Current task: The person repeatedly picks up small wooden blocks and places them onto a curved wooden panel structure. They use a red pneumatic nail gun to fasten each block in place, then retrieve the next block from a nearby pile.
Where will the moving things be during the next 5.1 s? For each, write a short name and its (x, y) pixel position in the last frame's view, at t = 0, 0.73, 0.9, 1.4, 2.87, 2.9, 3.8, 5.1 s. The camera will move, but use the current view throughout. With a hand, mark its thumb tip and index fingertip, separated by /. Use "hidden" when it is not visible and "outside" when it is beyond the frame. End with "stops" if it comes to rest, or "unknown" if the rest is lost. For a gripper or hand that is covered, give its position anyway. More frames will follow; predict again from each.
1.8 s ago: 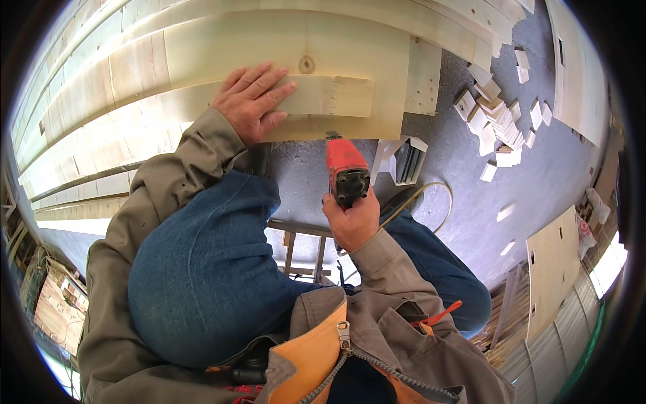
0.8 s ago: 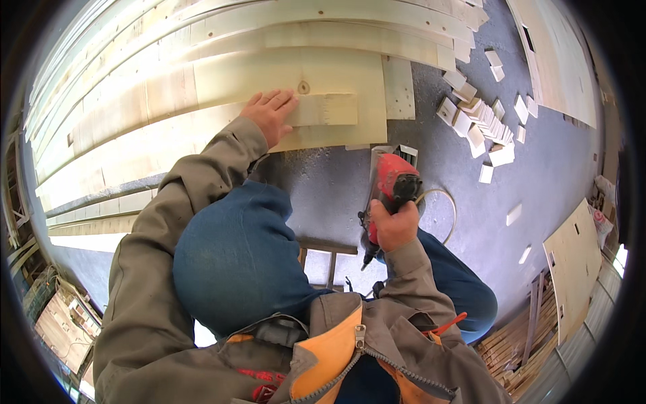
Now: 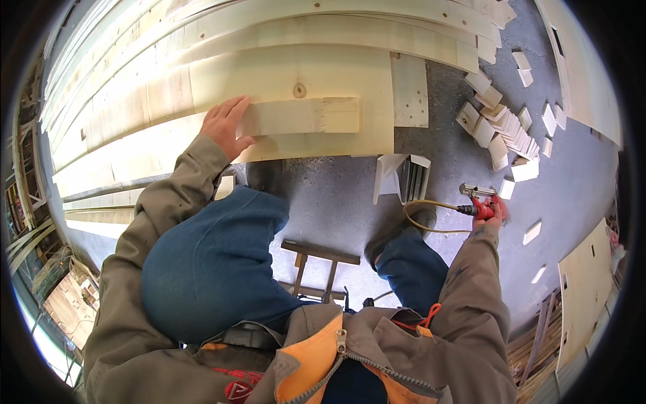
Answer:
red pneumatic nail gun: (483, 206) (473, 205) (467, 195) stops
long wooden plank with nailed end block: (182, 134) (142, 171) (79, 248) (57, 351) (90, 374) (88, 369) (89, 367) (100, 367)
left hand: (248, 140)/(247, 98) (243, 135)/(244, 100) (228, 142)/(227, 105) (115, 231)/(72, 234) (89, 279)/(92, 258) (87, 274)/(88, 256) (93, 259)/(95, 257) (136, 257)/(143, 252)
right hand: (496, 202)/(492, 198) (489, 208)/(484, 208) (509, 187)/(503, 187) (561, 272)/(578, 139) (213, 383)/(182, 339) (213, 378)/(181, 333) (196, 333)/(119, 302) (164, 283)/(141, 243)

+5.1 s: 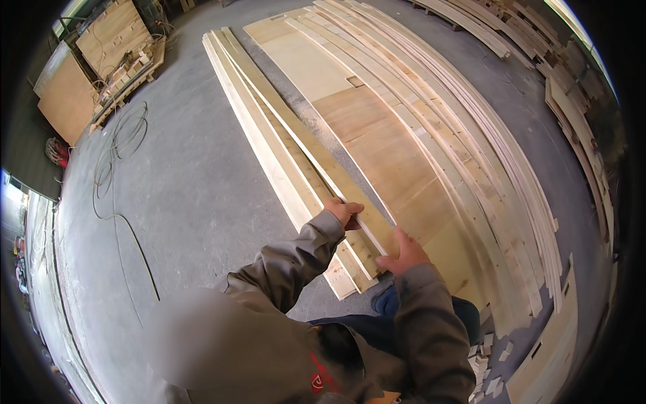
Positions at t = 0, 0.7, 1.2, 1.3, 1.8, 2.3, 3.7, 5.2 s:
long wooden plank with nailed end block: (315, 151) (314, 180) (318, 192) (308, 182) (318, 128) stops
long pale wooden plank: hidden hidden hidden hidden (437, 178) (437, 178) (459, 187) (370, 159)
left hand: (362, 204)/(358, 207) (320, 194)/(318, 200) (321, 203)/(315, 210) (313, 199)/(306, 198) (352, 254)/(351, 235) (399, 218)/(406, 201) (486, 217)/(490, 219) (409, 211)/(434, 203)
right hand: (379, 261)/(399, 229) (461, 272)/(472, 257) (459, 263)/(471, 250) (467, 260)/(478, 245) (492, 353)/(504, 347) (482, 381)/(493, 375) (515, 352)/(543, 334) (453, 323)/(465, 316)

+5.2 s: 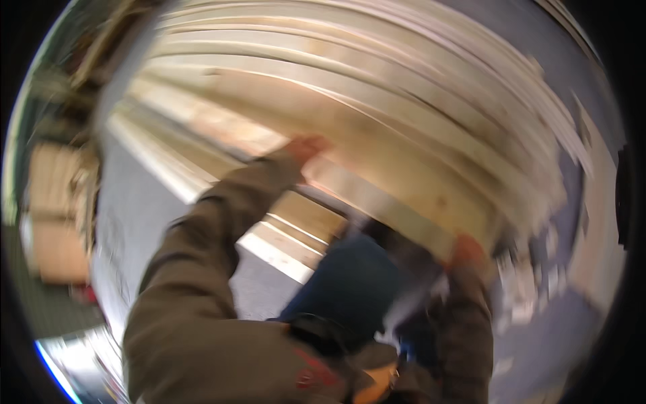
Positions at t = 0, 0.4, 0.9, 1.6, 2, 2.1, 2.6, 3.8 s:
long pale wooden plank: (278, 143) (305, 170) (308, 172) (294, 164) (310, 173) (307, 175) (310, 177) (319, 176)
small square wooden block: hidden (514, 286) (514, 286) (514, 286) (514, 286) (514, 286) (507, 288) (465, 248)
left hand: (325, 180)/(347, 155) (373, 221)/(401, 186) (373, 215)/(393, 194) (366, 217)/(390, 191) (400, 235)/(423, 216) (401, 235)/(424, 216) (398, 234)/(421, 216) (416, 243)/(439, 222)
right hand: (451, 276)/(465, 260) (422, 238)/(436, 216) (448, 271)/(458, 265) (427, 254)/(434, 245) (445, 241)/(458, 228) (458, 248)/(469, 238) (499, 297)/(511, 289) (445, 253)/(464, 249)

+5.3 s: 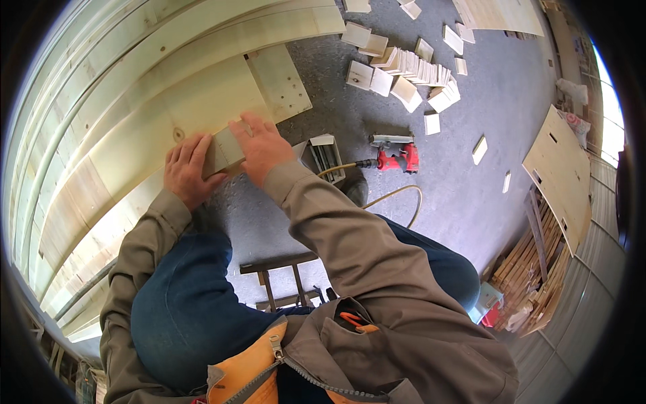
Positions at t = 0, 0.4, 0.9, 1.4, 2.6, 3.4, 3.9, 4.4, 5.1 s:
long pale wooden plank: (136, 207) (137, 196) (138, 195) (137, 208) hidden (101, 228) stops
small square wooden block: (256, 119) (254, 113) (253, 118) (255, 120) (245, 135) (378, 95) stops
small square wooden block: hidden hidden hidden hidden hidden hidden hidden (438, 78) (427, 66)
left hand: (219, 176)/(209, 135) (222, 174)/(208, 137) (222, 173)/(207, 137) (220, 170)/(204, 131) (165, 183)/(171, 166) (146, 188)/(143, 172) (154, 178)/(153, 165) (155, 178)/(155, 164) (170, 170)/(169, 157)
right hand: (246, 158)/(236, 123) (239, 149)/(231, 126) (239, 149)/(228, 128) (231, 155)/(225, 129) (244, 146)/(242, 125) (426, 88)/(434, 89) (440, 71)/(439, 72) stops

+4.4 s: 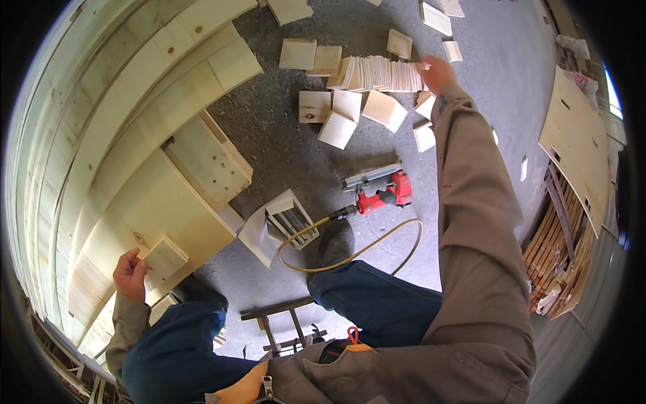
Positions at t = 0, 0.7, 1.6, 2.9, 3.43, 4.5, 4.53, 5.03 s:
red pneumatic nail gun: (381, 192) (381, 192) (381, 192) (381, 192) (381, 192) (398, 175) (393, 174) (399, 167)
long pale wooden plank: (104, 325) (104, 325) (106, 343) (111, 330) (111, 331) (125, 312) (126, 312) (114, 324)
small square wooden block: (421, 75) (395, 75) (180, 233) (202, 221) (190, 230) stops
left hand: (140, 264)/(137, 251) (146, 264)/(141, 252) (172, 266)/(151, 244) (190, 255)/(160, 227) (193, 248)/(168, 223) stops
right hand: (424, 68)/(419, 60) (420, 81)/(411, 72) (213, 239)/(192, 211) (212, 234)/(182, 203) (212, 233)/(182, 203) (379, 179)/(390, 184) (380, 179)/(388, 186) (399, 165)/(400, 163)

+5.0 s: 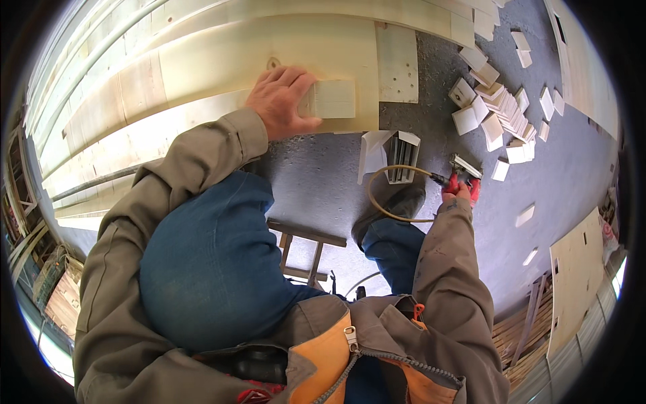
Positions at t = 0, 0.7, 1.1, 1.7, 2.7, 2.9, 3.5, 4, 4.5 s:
red pneumatic nail gun: (462, 182) (452, 193) (357, 172) (332, 159) (329, 155) (329, 155) (338, 153) (329, 122) (328, 123)
long pale wooden plank: (182, 119) (170, 127) (174, 126) (174, 125) stops
right hand: (463, 180)/(464, 179) (468, 186)/(452, 167) (344, 185)/(351, 174) (313, 184)/(323, 169) (311, 184)/(319, 163) (310, 182)/(320, 162) (318, 184)/(326, 165) (314, 154)/(324, 134) (311, 157)/(317, 138)

